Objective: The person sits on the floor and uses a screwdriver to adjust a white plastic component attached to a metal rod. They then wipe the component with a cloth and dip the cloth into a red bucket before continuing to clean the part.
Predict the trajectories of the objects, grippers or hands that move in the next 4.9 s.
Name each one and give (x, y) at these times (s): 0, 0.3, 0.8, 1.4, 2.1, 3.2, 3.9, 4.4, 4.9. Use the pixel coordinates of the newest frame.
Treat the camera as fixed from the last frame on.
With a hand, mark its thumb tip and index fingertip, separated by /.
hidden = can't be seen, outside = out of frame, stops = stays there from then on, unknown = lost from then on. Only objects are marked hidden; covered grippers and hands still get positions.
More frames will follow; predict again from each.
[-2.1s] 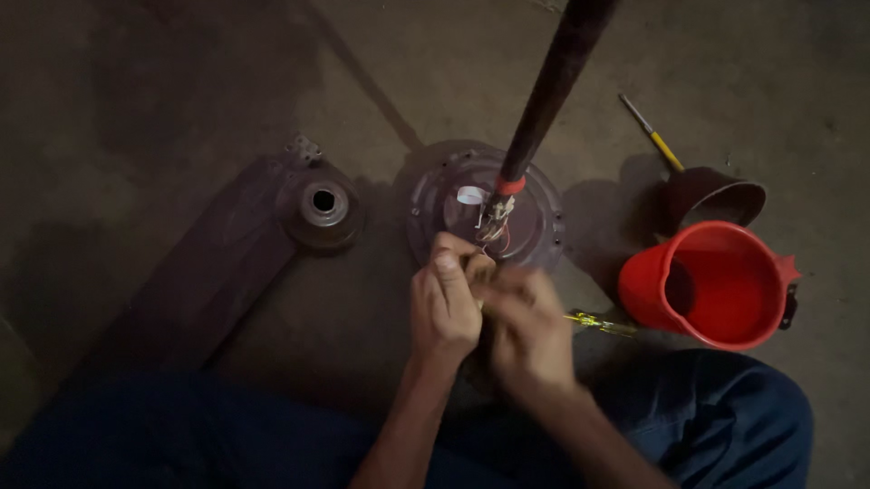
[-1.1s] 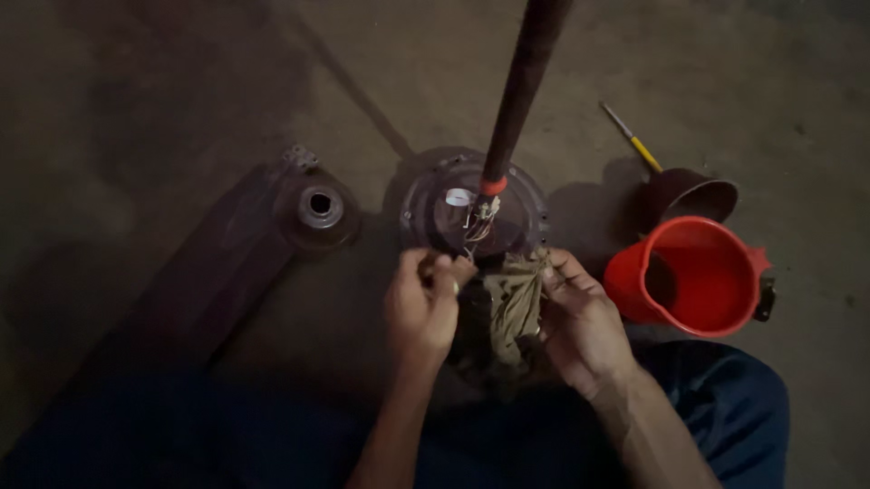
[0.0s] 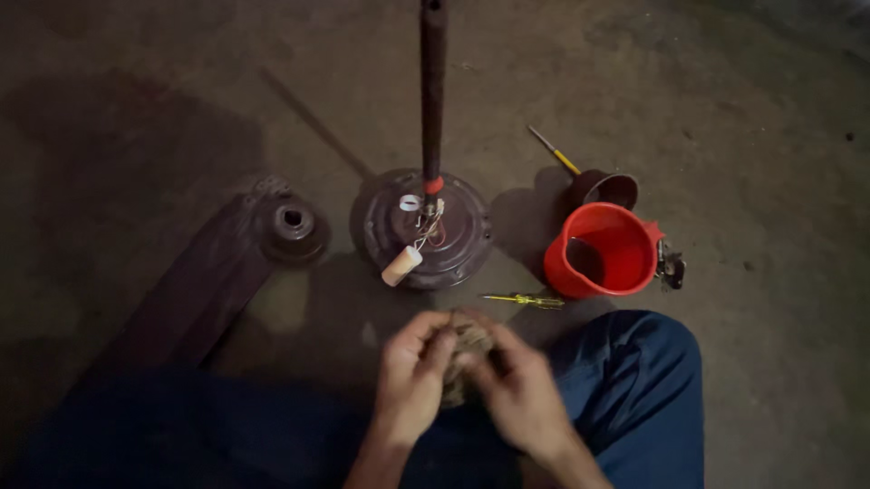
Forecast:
olive cleaning cloth: (462, 353) (518, 331) (576, 306) (579, 304) (588, 300) (595, 299) (593, 305) (586, 274) (447, 293)
left hand: (457, 334)/(467, 325) (496, 364)/(498, 324) (499, 362)/(494, 347) (490, 341)/(488, 329) (487, 335)/(486, 329) (466, 322)/(466, 321) (465, 321)/(465, 319) (407, 282)/(391, 236) (429, 268)/(428, 248)
right hand: (460, 356)/(458, 313) (557, 323)/(552, 291) (582, 256)/(586, 255) (588, 258)/(589, 256) (599, 243)/(590, 238) (603, 215)/(604, 223) (630, 202)/(614, 227) (598, 226)/(611, 200) (457, 262)/(455, 246)

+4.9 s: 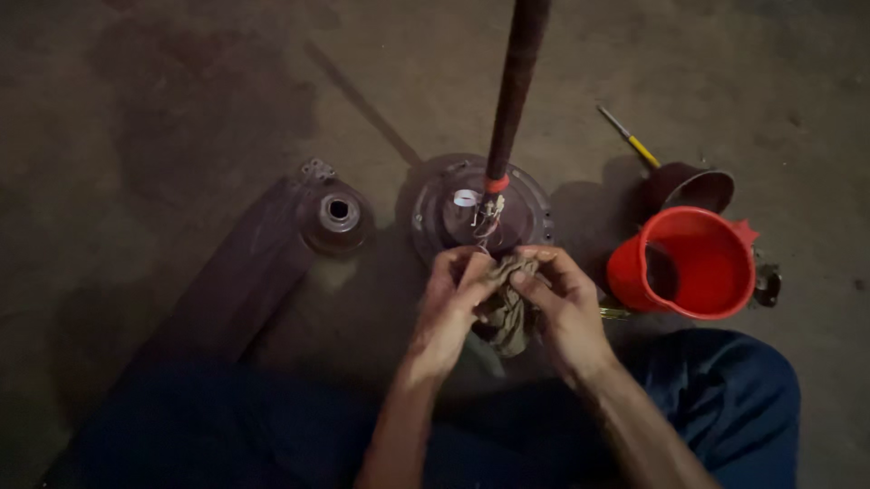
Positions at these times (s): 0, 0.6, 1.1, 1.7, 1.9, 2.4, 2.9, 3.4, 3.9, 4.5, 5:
white cylindrical capacitor: (476, 272) (452, 270) (447, 275) (449, 273) (447, 270) (448, 264) (448, 270) (452, 265) (443, 267) (445, 265) (442, 275)
olive cleaning cloth: (506, 306) (470, 273) (464, 290) (464, 300) (460, 309) (454, 308) (460, 313) (524, 299) (463, 307) (456, 312) (449, 309)
left hand: (486, 277)/(485, 251) (423, 246)/(462, 239) (417, 248)/(460, 249) (413, 250)/(455, 245) (411, 249)/(454, 242) (411, 246)/(454, 242) (411, 246)/(454, 242) (409, 247)/(458, 243) (404, 244)/(451, 237) (399, 248)/(451, 239) (402, 243)/(461, 245)
right hand: (519, 272)/(517, 252) (479, 259)/(485, 243) (464, 268)/(463, 259) (465, 271)/(463, 257) (461, 278)/(459, 265) (463, 282)/(454, 262) (469, 290)/(454, 260) (464, 289)/(446, 260) (464, 285)/(452, 261) (463, 289)/(446, 266) (455, 288)/(441, 263)

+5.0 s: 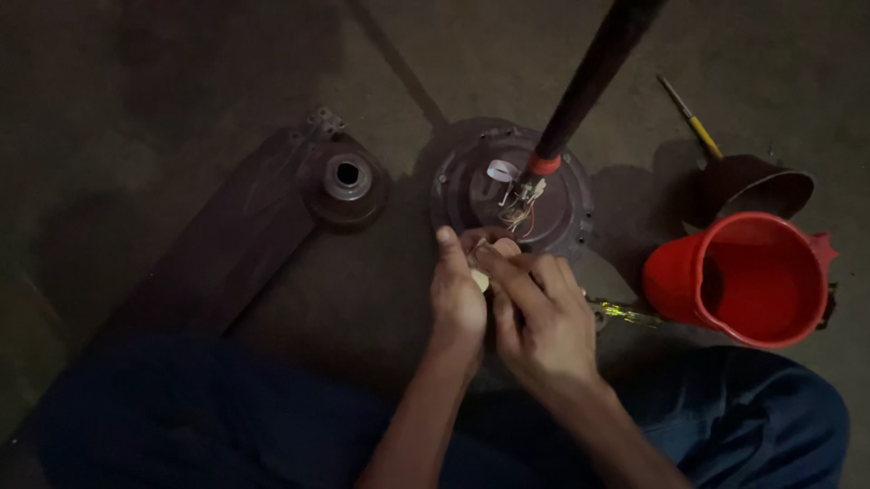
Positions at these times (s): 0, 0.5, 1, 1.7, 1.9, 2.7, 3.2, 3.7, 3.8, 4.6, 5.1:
olive cleaning cloth: (492, 312) (493, 310) (505, 310) (501, 314) (509, 312) (585, 313) (496, 310) (583, 318) (586, 314) (598, 305) (607, 298)
left hand: (438, 225)/(508, 233) (436, 226)/(510, 232) (437, 232)/(502, 228) (441, 229)/(501, 231) (454, 233)/(503, 231) (430, 232)/(502, 234) (421, 234)/(497, 232) (424, 238)/(501, 234) (427, 241)/(502, 233) (427, 238)/(507, 231) (468, 246)/(496, 247)
right hand: (500, 287)/(487, 257) (505, 294)/(491, 253) (514, 295)/(492, 252) (517, 286)/(499, 240) (522, 299)/(497, 260) (516, 292)/(493, 244) (502, 300)/(482, 253) (507, 305)/(483, 257) (505, 306)/(478, 261) (518, 292)/(499, 244) (661, 262)/(638, 211)

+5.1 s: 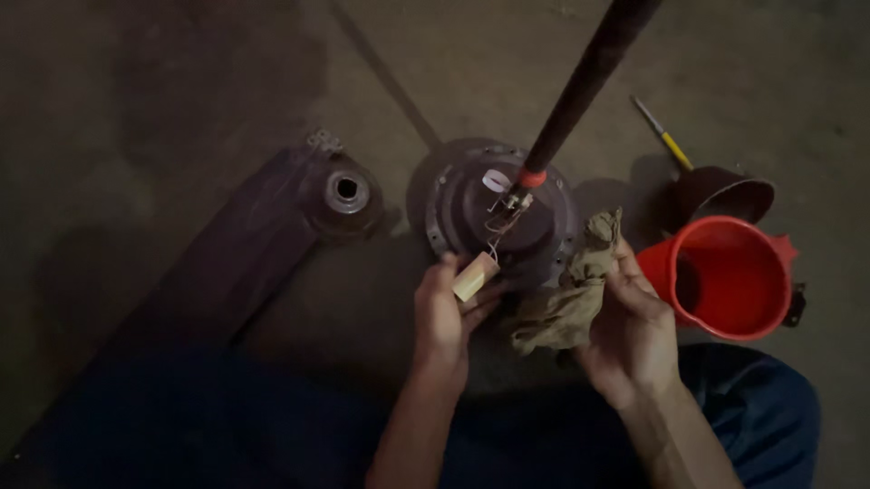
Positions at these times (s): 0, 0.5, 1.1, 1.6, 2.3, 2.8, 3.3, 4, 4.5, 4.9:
white cylindrical capacitor: (474, 276) (487, 304) (487, 304) hidden hidden hidden hidden hidden hidden hidden
olive cleaning cloth: (568, 299) (617, 393) (499, 440) (497, 281) (505, 282) (505, 295) (510, 290) (502, 304) (502, 295) (509, 303)
left hand: (446, 256)/(473, 258) (545, 425)/(533, 396) (501, 446)/(488, 397) (491, 279)/(454, 265) (506, 273)/(504, 275) (519, 280)/(513, 281) (524, 279)/(518, 287) (504, 264)/(504, 280) (500, 256)/(504, 280) (516, 273)/(518, 280)
right hand: (611, 265)/(592, 223) (683, 393)/(715, 321) (525, 439)/(520, 424) (508, 290)/(534, 278) (517, 287)/(505, 273) (528, 264)/(514, 269) (530, 245)/(522, 272) (524, 263)/(517, 275) (518, 267)/(515, 278) (528, 250)/(520, 273)

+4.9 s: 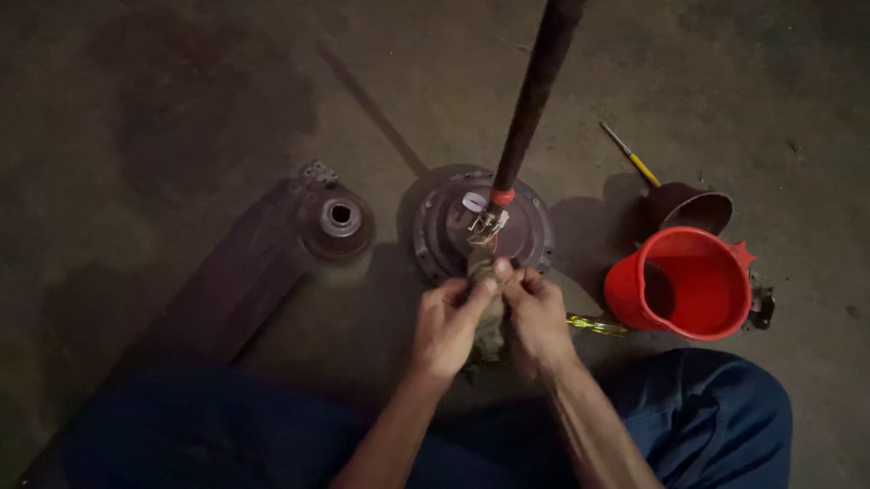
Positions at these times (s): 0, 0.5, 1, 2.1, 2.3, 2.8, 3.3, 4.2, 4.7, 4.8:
white cylindrical capacitor: hidden hidden hidden hidden hidden hidden hidden (484, 289) (467, 284) (468, 280)
olive cleaning cloth: (487, 310) (485, 310) (488, 306) (484, 315) (484, 312) (478, 304) (476, 287) (561, 318) (474, 290) (469, 295)
left hand: (491, 281)/(495, 288) (492, 285)/(498, 291) (484, 289)/(488, 289) (494, 298)/(496, 292) (489, 280)/(488, 283) (478, 273)/(479, 280) (484, 313)/(487, 281) (472, 273)/(490, 272) (439, 256)/(465, 262) (437, 259)/(464, 262)
right hand: (502, 261)/(497, 283) (503, 258)/(498, 282) (509, 254)/(487, 277) (506, 264)/(491, 285) (499, 277)/(490, 291) (485, 283)/(482, 287) (484, 297)/(490, 293) (569, 282)/(571, 263) (479, 305)/(464, 280) (478, 305)/(464, 286)

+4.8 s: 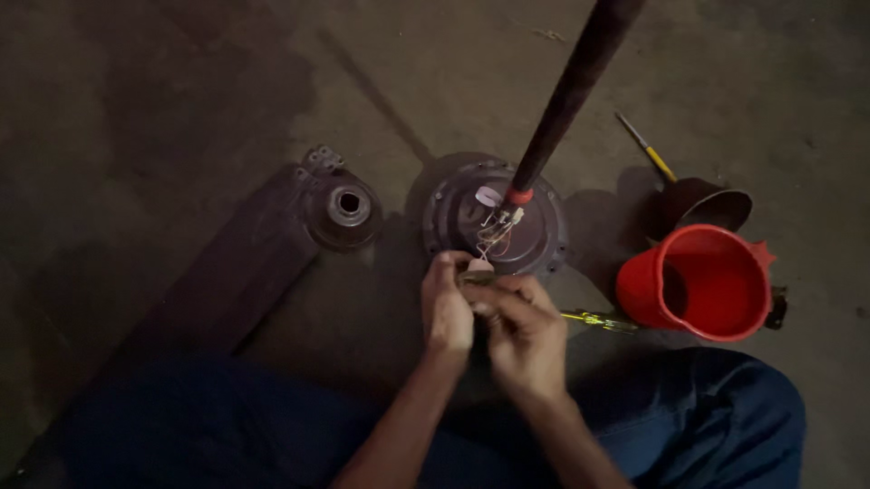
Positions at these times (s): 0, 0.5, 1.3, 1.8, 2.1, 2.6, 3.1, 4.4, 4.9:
olive cleaning cloth: (481, 292) (493, 305) (472, 332) (610, 343) (758, 366) (730, 363) (734, 368) (720, 350) (731, 269)
left hand: (447, 253)/(475, 257) (446, 265)/(476, 271) (443, 266)/(473, 269) (445, 262)/(482, 266) (446, 258)/(483, 266) (451, 259)/(486, 266) (454, 255)/(490, 263) (485, 273)/(512, 264) (480, 282)/(512, 268)
right hand: (491, 302)/(476, 283) (495, 287)/(488, 270) (484, 305)/(471, 291) (748, 315)/(728, 293) (761, 280)/(753, 273) (696, 298)/(701, 279) (742, 266)/(756, 287) (726, 246)/(732, 251) (719, 248)/(720, 252)

